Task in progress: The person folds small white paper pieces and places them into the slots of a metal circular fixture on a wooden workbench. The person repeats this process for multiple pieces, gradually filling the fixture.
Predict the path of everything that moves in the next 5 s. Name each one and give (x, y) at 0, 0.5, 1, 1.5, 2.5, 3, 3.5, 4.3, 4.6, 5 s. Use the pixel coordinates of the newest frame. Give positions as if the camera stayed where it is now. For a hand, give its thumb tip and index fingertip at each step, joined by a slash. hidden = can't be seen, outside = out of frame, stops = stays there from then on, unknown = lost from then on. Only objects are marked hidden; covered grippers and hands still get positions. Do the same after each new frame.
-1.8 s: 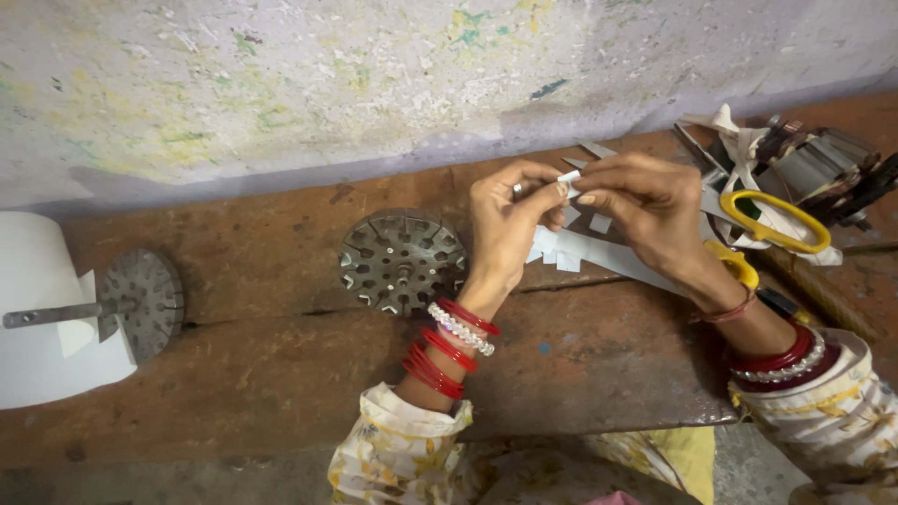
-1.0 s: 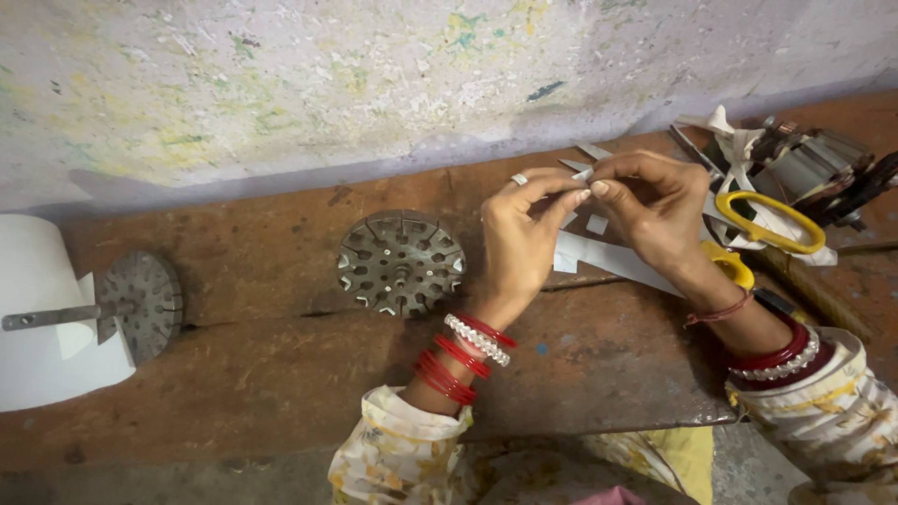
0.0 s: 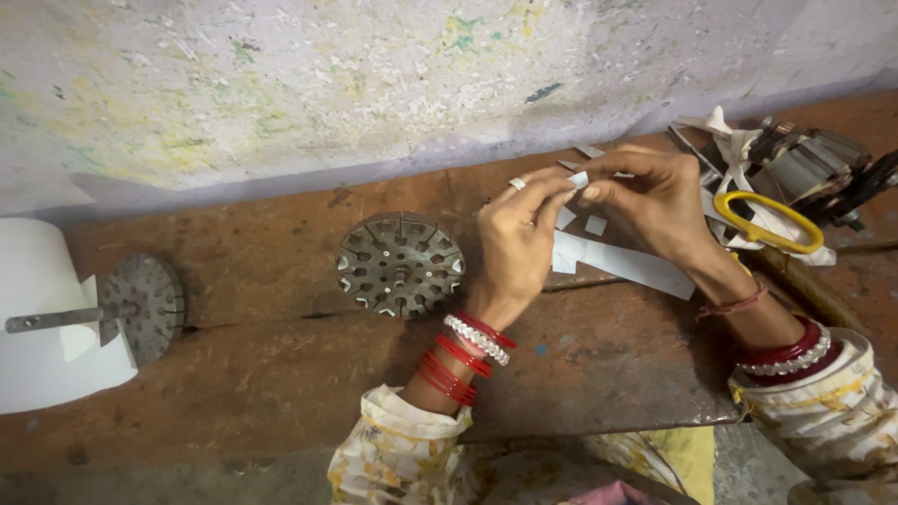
small folded white paper piece: (578, 180) (573, 186) (579, 173) (578, 169) (561, 174) (566, 163) (514, 199) (479, 176) stops
slotted round metal fixture with paper inserts: (400, 267) (400, 267) (400, 267) (400, 267) (411, 254) (487, 208) (492, 208) (502, 207) stops
left hand: (566, 193)/(568, 178) (567, 191)/(539, 174) (585, 197)/(553, 162) outside (383, 226)/(392, 223) (469, 174)/(474, 178) (445, 168)/(461, 171) (463, 165)/(481, 169) (462, 166)/(479, 179) (460, 164)/(477, 182)
right hand: (586, 190)/(580, 170) (588, 186)/(585, 175) (594, 172)/(593, 163) (593, 169)/(589, 162) (573, 174)/(567, 168) (579, 162)/(577, 159) (525, 197)/(522, 187) (487, 176)/(493, 167) (479, 177)/(489, 175) (480, 180)/(488, 178)

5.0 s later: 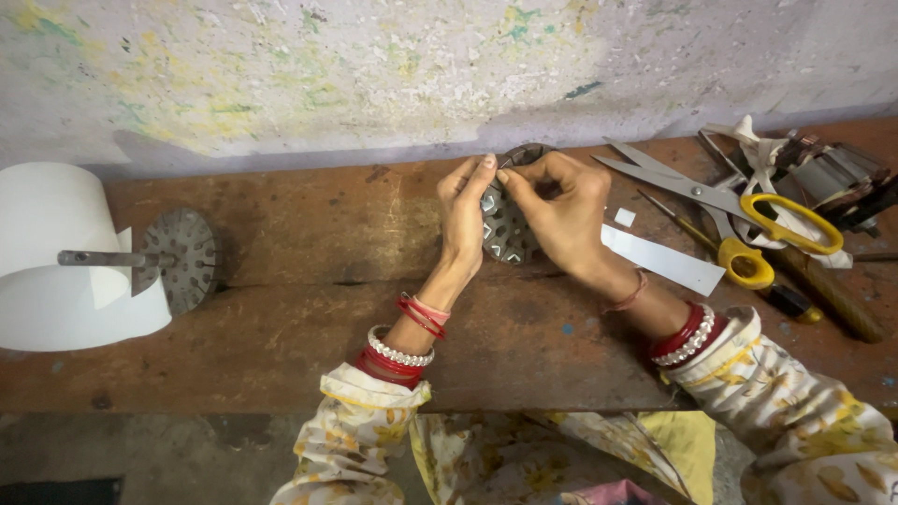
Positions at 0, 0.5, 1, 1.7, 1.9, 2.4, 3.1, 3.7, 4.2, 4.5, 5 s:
left hand: (488, 158)/(502, 177) (489, 160)/(502, 161) (492, 165)/(504, 168) (489, 169)/(502, 173) (498, 178)/(503, 160) (503, 179)/(499, 163) (506, 182)/(504, 166) (503, 183)/(501, 172) (496, 183)/(495, 167) stops
right hand: (508, 173)/(516, 173) (521, 183)/(532, 160) (517, 185)/(519, 165) (512, 190)/(517, 170) (556, 161)/(559, 141) (548, 160)/(542, 143) (550, 159)/(543, 143) (546, 160)/(540, 143) (553, 160)/(563, 138) (533, 185)/(525, 172) (524, 187)/(517, 171)

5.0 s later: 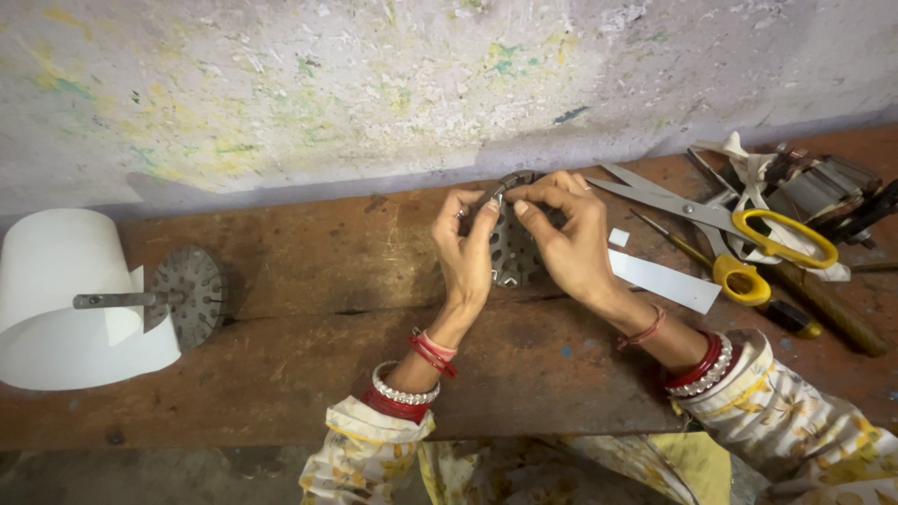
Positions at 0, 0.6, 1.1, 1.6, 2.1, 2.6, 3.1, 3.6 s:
left hand: (491, 204)/(493, 205) (492, 203)/(491, 204) (498, 203)/(495, 195) (498, 203)/(491, 202) (506, 209)/(494, 194) (505, 208)/(495, 195) (505, 208)/(489, 183) (504, 213)/(492, 196)
right hand: (521, 208)/(514, 192) (515, 204)/(516, 193) (527, 189)/(523, 181) (532, 190)/(527, 183) (533, 189)/(529, 181) (529, 190)/(525, 183) (540, 185)/(532, 177) (567, 195)/(562, 198)

